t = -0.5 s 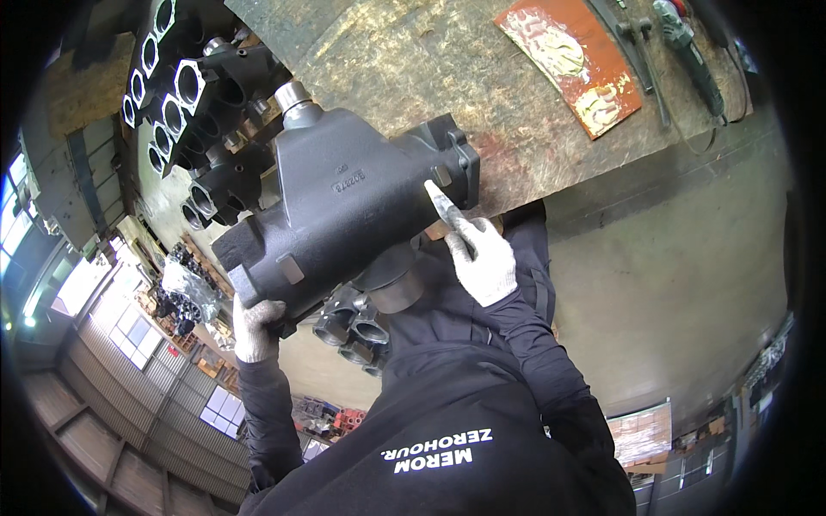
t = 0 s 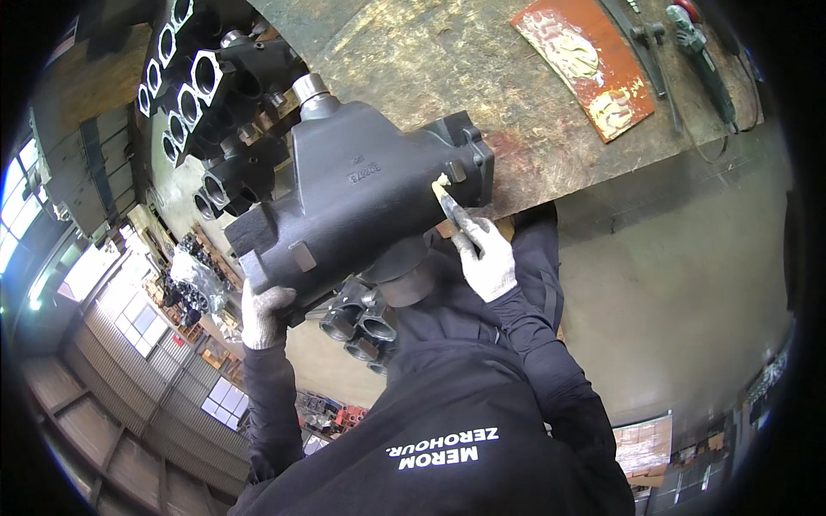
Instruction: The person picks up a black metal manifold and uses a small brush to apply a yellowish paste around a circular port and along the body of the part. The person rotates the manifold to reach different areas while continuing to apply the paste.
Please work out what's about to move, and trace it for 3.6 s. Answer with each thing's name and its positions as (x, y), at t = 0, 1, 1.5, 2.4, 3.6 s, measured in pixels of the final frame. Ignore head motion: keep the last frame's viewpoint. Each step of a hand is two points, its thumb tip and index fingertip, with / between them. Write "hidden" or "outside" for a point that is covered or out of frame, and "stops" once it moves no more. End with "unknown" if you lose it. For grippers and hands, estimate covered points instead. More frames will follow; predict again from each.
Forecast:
black metal manifold: (361, 204) (353, 206) (353, 206) (342, 179) (361, 193)
small paste applicator brush: (453, 213) (389, 160) (390, 155) (522, 158) (578, 163)
left hand: (285, 290)/(280, 260) (302, 294)/(299, 262) (303, 294)/(299, 263) (332, 289)/(322, 247) (338, 323)/(334, 297)
right hand: (462, 232)/(459, 208) (405, 190)/(399, 164) (409, 185)/(401, 155) (527, 193)/(531, 172) (574, 185)/(592, 165)

